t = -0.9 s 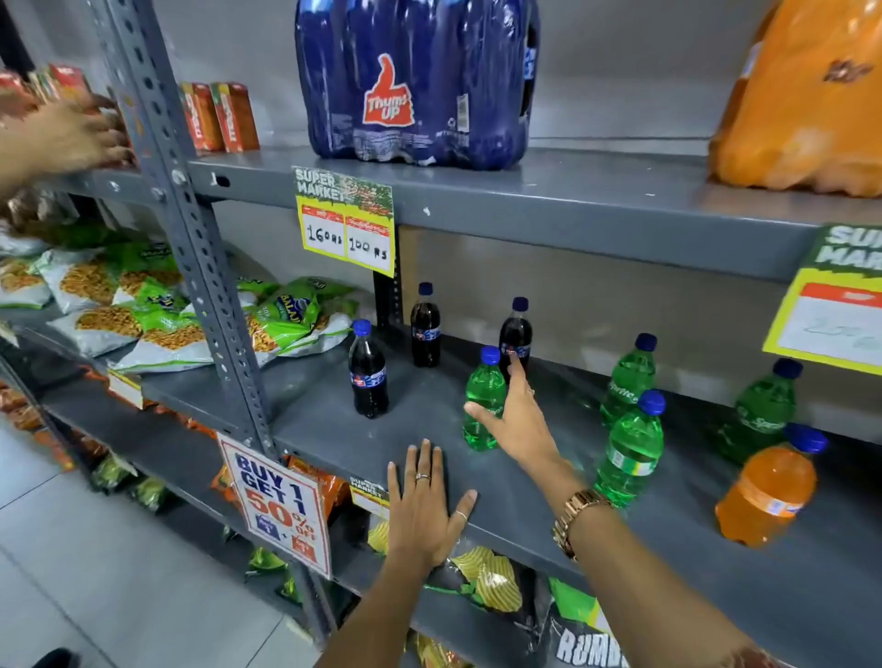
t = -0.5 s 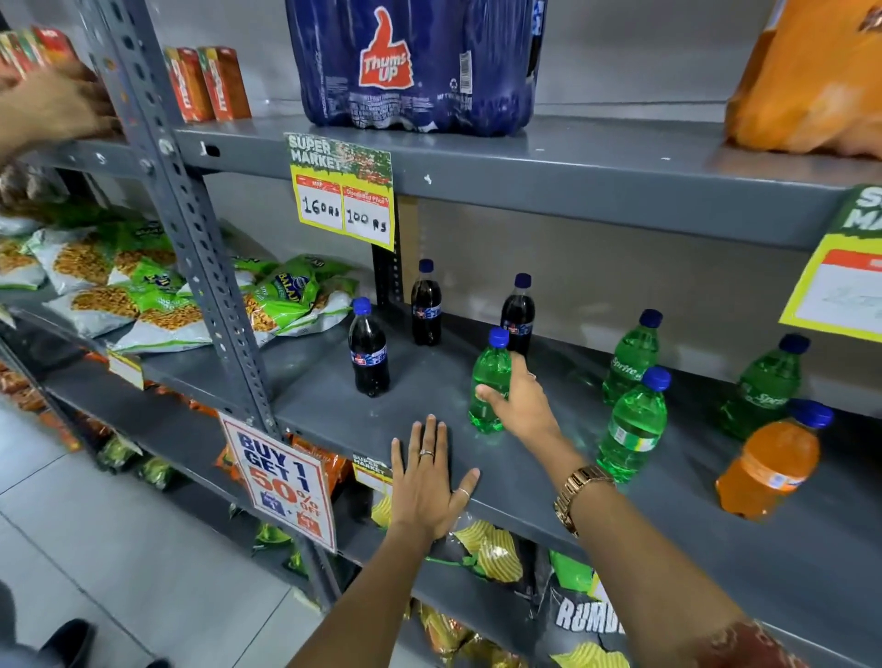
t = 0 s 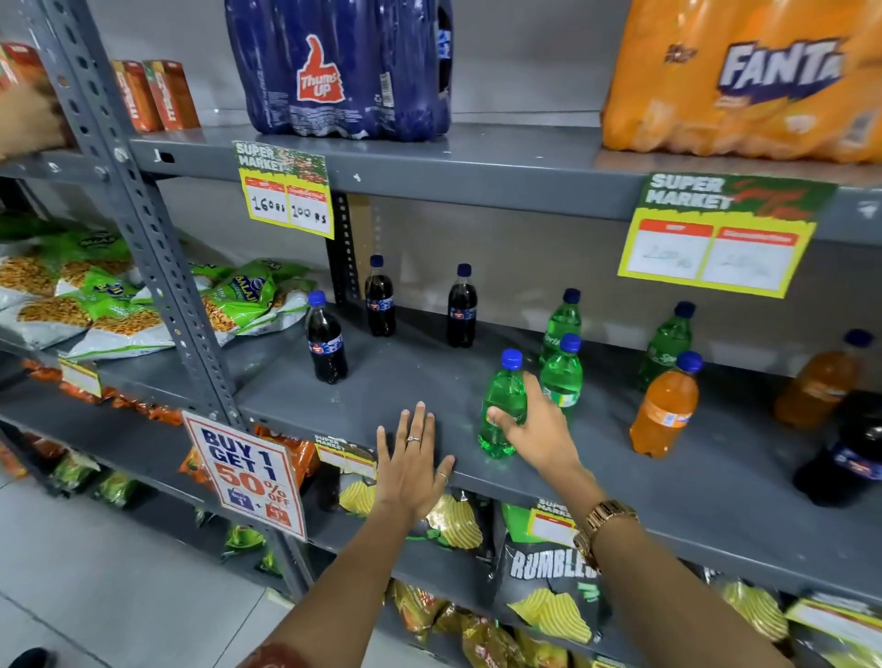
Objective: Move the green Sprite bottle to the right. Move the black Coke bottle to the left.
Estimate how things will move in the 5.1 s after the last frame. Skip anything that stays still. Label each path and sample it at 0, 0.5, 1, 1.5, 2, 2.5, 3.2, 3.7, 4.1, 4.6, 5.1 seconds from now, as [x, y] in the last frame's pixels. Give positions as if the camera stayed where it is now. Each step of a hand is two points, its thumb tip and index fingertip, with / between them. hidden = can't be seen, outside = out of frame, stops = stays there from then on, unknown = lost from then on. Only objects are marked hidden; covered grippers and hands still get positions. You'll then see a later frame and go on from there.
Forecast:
green Sprite bottle: [504, 405] [661, 453] [737, 446] [732, 425] stops
black cola bottle: [845, 463] [845, 463] [845, 463] [845, 463] [845, 463] [874, 436] [805, 471] [646, 447] [530, 412] [465, 378] [432, 362]
left hand: [457, 453]/[432, 411] [583, 501]/[548, 454] [696, 545]/[619, 472] [667, 545]/[621, 474] [668, 547]/[619, 474] [670, 546]/[621, 474] [650, 546]/[613, 465] [523, 514]/[494, 442] [456, 468]/[423, 411] [438, 456]/[401, 403] [441, 461]/[398, 405]
right hand: [495, 412]/[524, 377] [649, 457]/[682, 420] [728, 452]/[762, 421] [722, 431]/[760, 393] [820, 446]/[839, 427] [843, 446]/outside [783, 481]/[866, 452] [627, 454]/[682, 434] [506, 418]/[550, 395] [437, 379]/[477, 361] [405, 363]/[447, 346]

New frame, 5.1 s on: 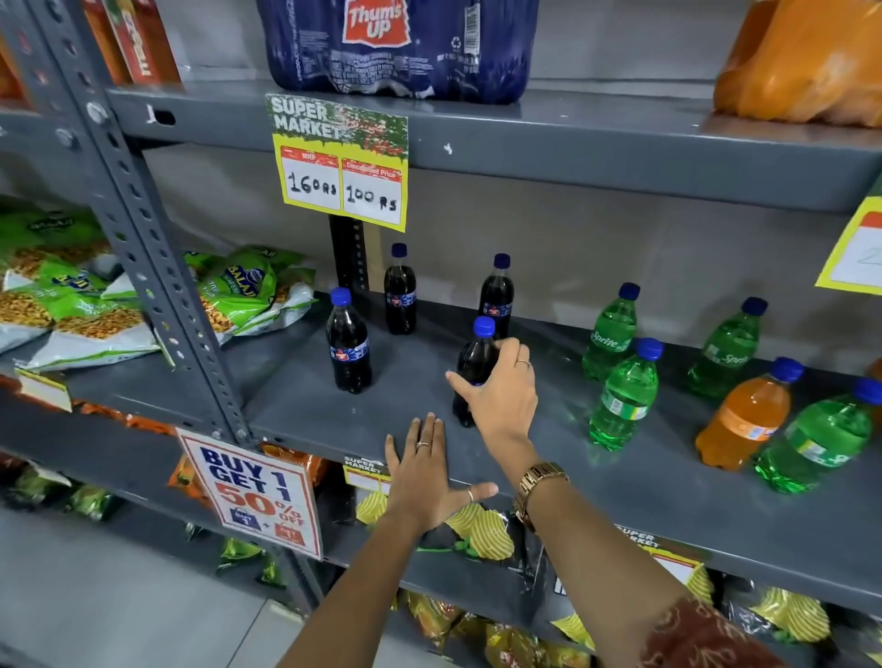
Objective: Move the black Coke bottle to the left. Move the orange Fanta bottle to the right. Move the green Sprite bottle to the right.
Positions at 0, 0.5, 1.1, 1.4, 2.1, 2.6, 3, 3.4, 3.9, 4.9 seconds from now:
green Sprite bottle: [819, 439] [819, 439] [819, 439] [819, 439] [819, 439] [819, 439] [819, 439] [819, 439] [819, 439] [774, 425]
orange Fanta bottle: [746, 417] [746, 417] [744, 398] [740, 414] outside outside outside outside outside outside
left hand: [495, 483]/[435, 416] [498, 480]/[440, 421] [596, 493]/[572, 458] [636, 498]/[617, 468] [858, 576]/[784, 503] outside/[802, 494] [868, 572]/[796, 497] [880, 574]/[804, 493] [878, 573]/[801, 494] [782, 561]/[674, 470]
right hand: [450, 372]/[496, 351] [535, 367]/[559, 361] [725, 405]/[797, 360] [732, 420]/[783, 360] outside outside outside outside outside [754, 471]/[764, 438]

